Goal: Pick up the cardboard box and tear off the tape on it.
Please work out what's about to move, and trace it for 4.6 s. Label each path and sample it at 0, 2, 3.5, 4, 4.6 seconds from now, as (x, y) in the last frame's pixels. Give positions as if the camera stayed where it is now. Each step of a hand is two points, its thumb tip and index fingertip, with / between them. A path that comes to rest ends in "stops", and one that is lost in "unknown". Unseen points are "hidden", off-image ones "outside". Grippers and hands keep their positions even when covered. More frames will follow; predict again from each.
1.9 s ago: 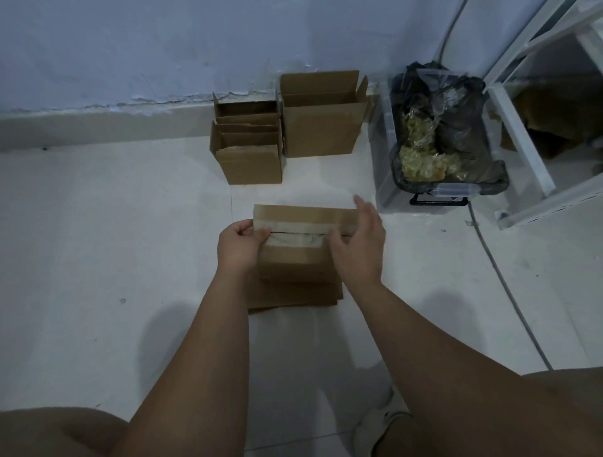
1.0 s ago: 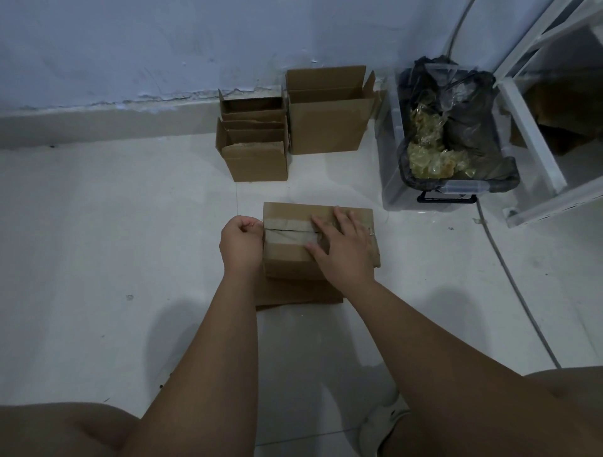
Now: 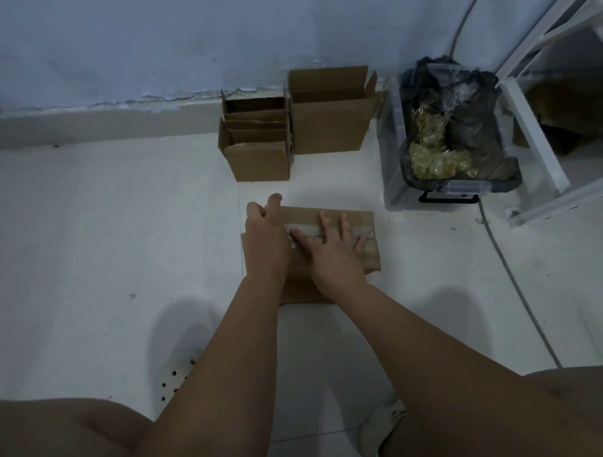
medium brown cardboard box: (318, 243) (326, 236) (315, 235) stops
long strip of clear packing tape: (306, 235) (343, 214) (363, 228) (370, 225) (380, 240)
left hand: (283, 209)/(282, 199) (324, 214)/(324, 196) (325, 247)/(325, 221) (318, 237)/(319, 214) (351, 265)/(342, 207)
right hand: (309, 246)/(289, 223) (347, 222)/(339, 230) (355, 229)/(372, 224) (376, 226)/(362, 231) (379, 250)/(374, 233)

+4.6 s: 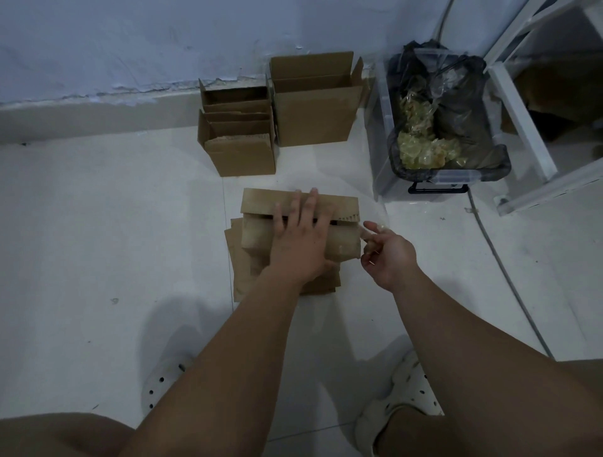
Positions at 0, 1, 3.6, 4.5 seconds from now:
medium brown cardboard box: (301, 228) (287, 226) (300, 250) (297, 261)
long strip of clear packing tape: (369, 234) (366, 250) (348, 193) (332, 199)
left hand: (341, 261)/(329, 201) (329, 248)/(351, 196) (264, 198)/(256, 201) (326, 192)/(326, 186)
right hand: (369, 244)/(363, 227) (371, 247)/(364, 240) (347, 187)/(338, 184) (339, 187)/(331, 200)

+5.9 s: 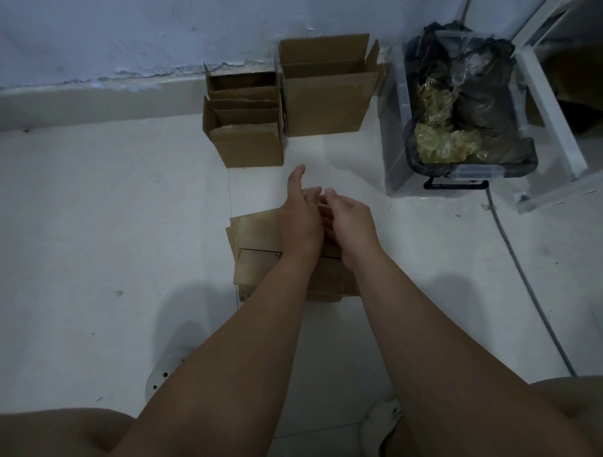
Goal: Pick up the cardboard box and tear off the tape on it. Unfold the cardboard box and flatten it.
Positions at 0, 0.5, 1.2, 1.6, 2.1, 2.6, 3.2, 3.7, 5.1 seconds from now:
medium brown cardboard box: (309, 268) (304, 265) (308, 265) (308, 262) (306, 266) (306, 262) (293, 259) (297, 258) (329, 207)
long strip of clear packing tape: (323, 204) (366, 186) (382, 170) (411, 155) (448, 137) hidden hidden hidden hidden
left hand: (310, 186)/(301, 166) (349, 210)/(330, 173) (346, 219)/(338, 225) (350, 225)/(337, 224) (363, 265)/(346, 225) (359, 258)/(350, 226) (338, 231)/(328, 231) (306, 240)/(312, 208) (298, 187)/(284, 111)
right hand: (327, 189)/(312, 193) (362, 183)/(359, 179) (384, 164)/(393, 157) unknown

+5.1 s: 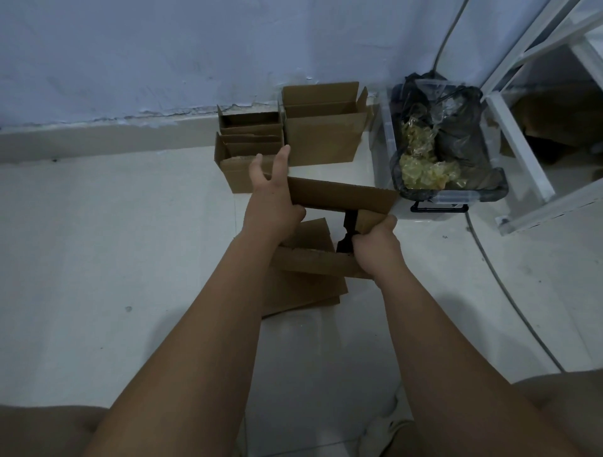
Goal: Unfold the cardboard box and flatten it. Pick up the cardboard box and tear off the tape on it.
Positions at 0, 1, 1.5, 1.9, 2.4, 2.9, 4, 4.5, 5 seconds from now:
medium brown cardboard box: (325, 226) (307, 212) (308, 203) (287, 180) (296, 196) (308, 219) (284, 261) stops
left hand: (298, 209)/(286, 146) (267, 214)/(204, 172) (252, 209)/(254, 202) (243, 199)/(252, 186) (247, 219)/(256, 206) (242, 220)/(248, 227) (275, 277)/(282, 254) (281, 222)/(281, 221) (264, 181)/(263, 167)
right hand: (359, 236)/(386, 215) (363, 217)/(355, 219) (370, 206)/(363, 197) (353, 229)/(328, 203) (353, 219)/(383, 203) (369, 227)/(386, 201) (316, 286)/(302, 257) (307, 278)/(302, 262) (307, 283)/(299, 259)

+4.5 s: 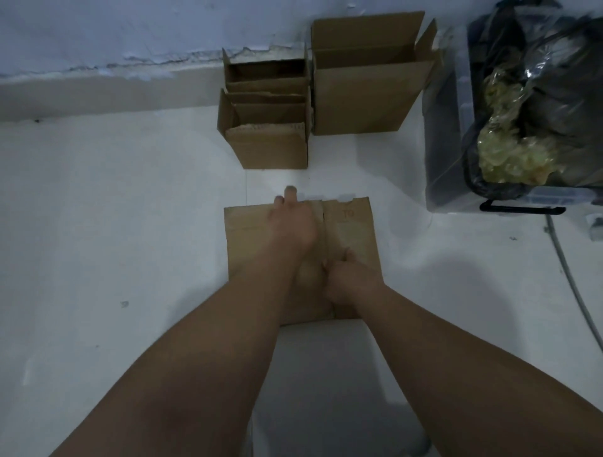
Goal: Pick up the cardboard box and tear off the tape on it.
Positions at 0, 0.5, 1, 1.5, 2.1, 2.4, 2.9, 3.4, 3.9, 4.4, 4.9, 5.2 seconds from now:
small brown cardboard box: (266, 132) (268, 132) (265, 130) (310, 143) (376, 316) (350, 356) (331, 325) (321, 321) (322, 328) (329, 319) (329, 306) (316, 315)
short strip of clear packing tape: hidden hidden hidden hidden hidden (317, 279) (317, 279) (317, 279) (301, 281) (319, 282) (339, 276) (357, 278)
left hand: (302, 216)/(302, 211) (282, 160)/(281, 139) (277, 158)/(277, 158) (264, 100)/(293, 120) (265, 201)/(277, 242) (248, 205)/(237, 207) (281, 245)/(268, 238) (273, 267)/(274, 270) (270, 271)/(269, 264) (283, 267)/(288, 269) (312, 255)/(317, 253) (342, 266)/(347, 258)
right hand: (331, 286)/(325, 261) (330, 292)/(323, 257) (333, 292)/(323, 258) (333, 247)/(333, 234) (374, 235)/(420, 193) (348, 296)/(402, 200) (361, 298)/(363, 227) (342, 297)/(313, 254) (337, 313)/(304, 267) (323, 303)/(304, 260) (307, 294)/(310, 251) (334, 269)/(330, 287)

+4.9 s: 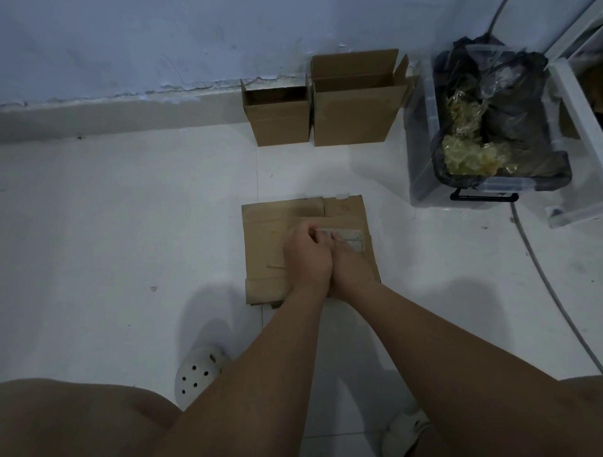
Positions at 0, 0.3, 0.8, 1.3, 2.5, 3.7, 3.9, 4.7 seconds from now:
short strip of clear packing tape: (337, 238) (350, 237) (348, 229) (354, 237) (378, 235) (362, 237) (365, 237) (370, 244)
left hand: (316, 229)/(320, 228) (339, 234)/(343, 230) (319, 250)/(315, 227) (329, 270)/(320, 227) (325, 268)/(325, 229) stops
right hand: (312, 265)/(314, 232) (333, 244)/(330, 258) (341, 223)/(331, 227) (349, 225)/(345, 230) (403, 231)/(401, 234) (358, 231)/(360, 239) (363, 230)/(363, 234) (374, 247)/(378, 235)

